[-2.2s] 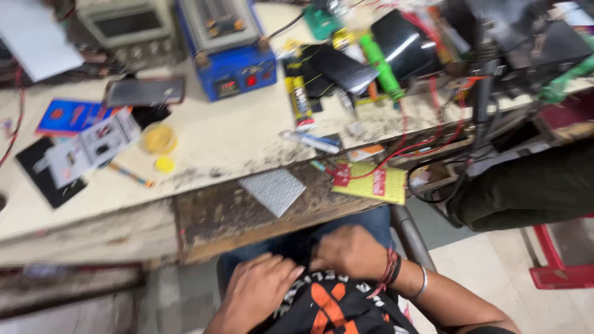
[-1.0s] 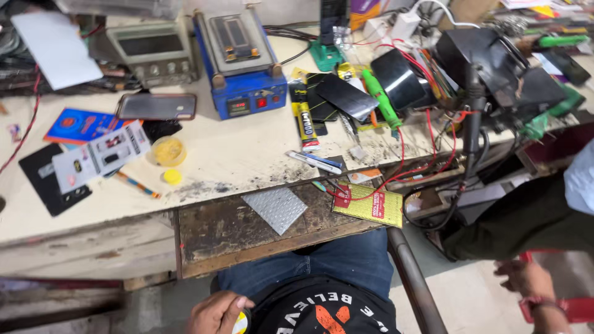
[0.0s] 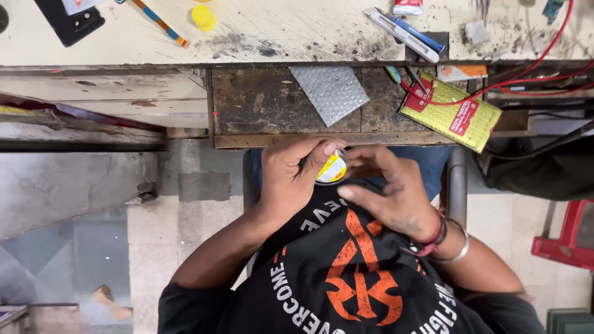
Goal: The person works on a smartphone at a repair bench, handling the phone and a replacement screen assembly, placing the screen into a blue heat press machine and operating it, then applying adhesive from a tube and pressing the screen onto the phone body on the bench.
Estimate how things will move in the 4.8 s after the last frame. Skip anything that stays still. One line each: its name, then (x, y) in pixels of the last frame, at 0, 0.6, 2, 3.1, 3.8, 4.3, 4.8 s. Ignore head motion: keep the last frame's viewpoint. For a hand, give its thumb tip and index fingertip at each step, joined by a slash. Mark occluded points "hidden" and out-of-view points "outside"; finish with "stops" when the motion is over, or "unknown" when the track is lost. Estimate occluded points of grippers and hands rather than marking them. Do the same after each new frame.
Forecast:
small wire spool with yellow and white label: (329, 168) (328, 180) (325, 189) (326, 181) (330, 167) (333, 176) (340, 189)
left hand: (333, 145)/(339, 142) (333, 153)/(340, 157) (337, 164)/(343, 164) (338, 175)/(341, 162) (325, 169)/(322, 158) (324, 177)/(323, 163) (344, 198)/(352, 184)
right hand: (348, 188)/(352, 158) (357, 184)/(353, 145) (359, 172)/(356, 171) (422, 140)/(408, 150) (398, 159)/(390, 165) (382, 153)/(378, 161) (361, 150)/(356, 157)

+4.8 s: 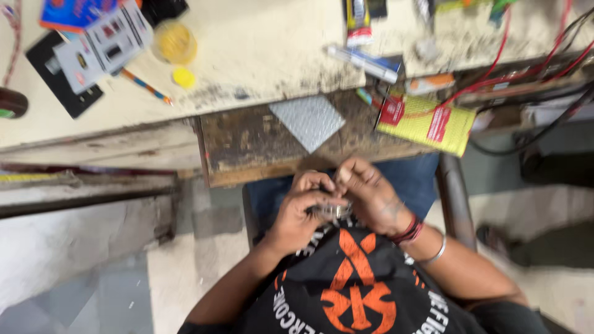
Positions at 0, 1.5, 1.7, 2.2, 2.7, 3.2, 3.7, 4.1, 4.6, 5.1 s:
small wire spool with yellow and white label: (331, 210) (129, 178) (128, 155) (140, 152) (119, 153) (140, 218) (47, 194) (87, 191) (87, 191) hidden
cream wooden drawer: (107, 147) (107, 147) (107, 147) (107, 147) (98, 145) (103, 192) (99, 189) (99, 189) (102, 187) (93, 149)
left hand: (337, 218)/(342, 203) (127, 160)/(95, 145) (123, 136)/(84, 122) (142, 133)/(88, 125) (116, 128)/(81, 113) (142, 203)/(105, 182) (61, 177)/(41, 173) (75, 179)/(38, 173) (35, 207)/(7, 228) outside
right hand: (346, 170)/(343, 177) (348, 173)/(345, 169) (347, 172)/(345, 168) (351, 172)/(349, 169) (341, 169)/(340, 166) (347, 166)/(347, 168) (353, 170)/(353, 169) (354, 177)/(355, 175) (350, 181)/(352, 178) (348, 175)/(349, 167)

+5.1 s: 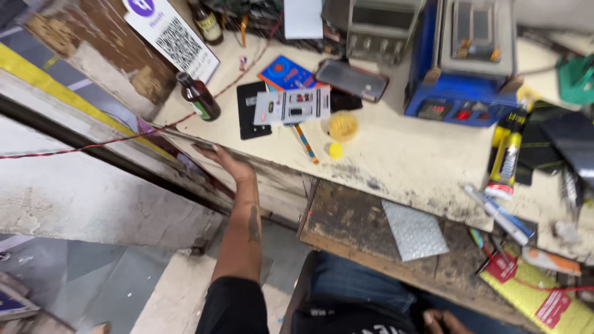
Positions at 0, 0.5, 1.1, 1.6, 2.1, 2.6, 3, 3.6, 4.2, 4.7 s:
cream wooden drawer: (232, 167) (250, 172) stops
worn brown wooden pull-out tray: (408, 241) (405, 239) (401, 264) stops
bubble wrap pouch: (414, 231) (414, 231) (407, 254) (406, 258) (398, 269) (398, 259) (395, 260) (401, 259) stops
black phone screen panel: (571, 135) (571, 135) (571, 135) (575, 148) outside (390, 261) (426, 256) (390, 259) (383, 262) (394, 259)
left hand: (195, 131)/(174, 129) (363, 262)/(369, 244) (391, 279)/(396, 256) (399, 272)/(403, 237) (374, 281)/(394, 227) (372, 272)/(376, 209) (373, 278)/(375, 218) (386, 283)/(388, 271) (355, 257)/(354, 254) (364, 278)/(376, 225)
right hand: (418, 304)/(422, 296) (436, 299)/(454, 272) (512, 298)/(519, 288) (570, 182)/outside (556, 268)/outside (405, 301)/(419, 268) (457, 300)/(435, 276) (414, 311)/(418, 271) (403, 298)/(402, 264) (411, 294)/(408, 261)

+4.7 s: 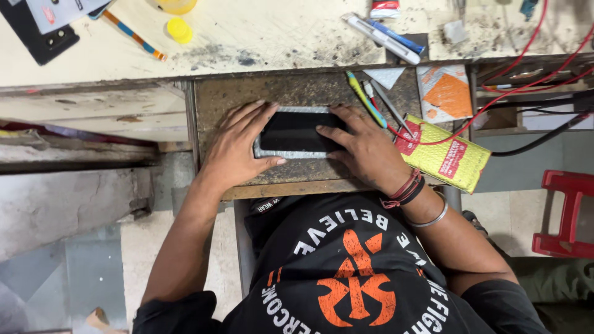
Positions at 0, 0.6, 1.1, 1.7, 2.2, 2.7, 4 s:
small white cloth wad: (455, 32) (460, 35) (404, 90) (358, 141) (323, 122) (302, 119) (291, 122)
brown bottle with green and white label: outside outside outside outside (167, 107) (263, 110) (264, 101)
left hand: (283, 163)/(274, 103) (289, 171)/(282, 117) (275, 150)/(270, 121) outside (195, 122)/(149, 67) (251, 135)/(261, 82) (258, 113)/(273, 78)
right hand: (332, 158)/(320, 128) (456, 52)/(468, 35) (418, 88)/(415, 89) (367, 130)/(357, 126) (331, 112)/(322, 111) (308, 111)/(298, 107) (295, 109)/(286, 111)

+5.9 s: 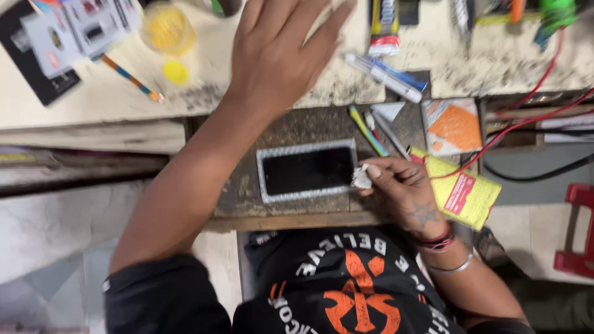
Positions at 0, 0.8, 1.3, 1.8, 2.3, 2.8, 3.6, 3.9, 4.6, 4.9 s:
small white cloth wad: (362, 176) (343, 164) (318, 185) (321, 183) (339, 175) (341, 175) (338, 176) stops
left hand: (319, 48)/(328, 21) (298, 206)/(285, 154) (296, 199)/(283, 154) stops
right hand: (374, 170)/(363, 165) (344, 189)/(334, 173) (333, 225)/(317, 197) (336, 216)/(321, 196) (350, 200)/(334, 186) stops

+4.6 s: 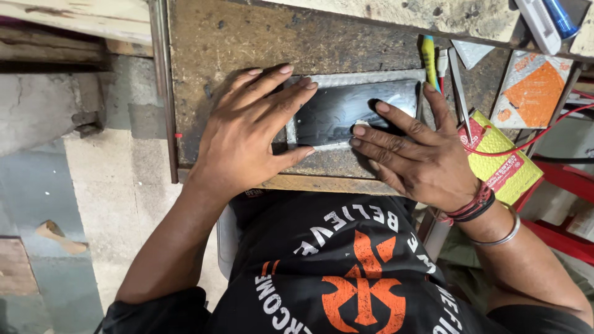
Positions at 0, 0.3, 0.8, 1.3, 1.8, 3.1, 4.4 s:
small white cloth wad: (361, 125) (365, 125) (369, 126) (326, 124) (345, 105) (336, 115) (315, 122)
right hand: (377, 158)/(360, 141) (378, 157)/(360, 142) (382, 162)/(364, 142) (337, 175)/(323, 137) (341, 158)/(332, 122) (342, 157)/(326, 131) (322, 161)/(305, 134)

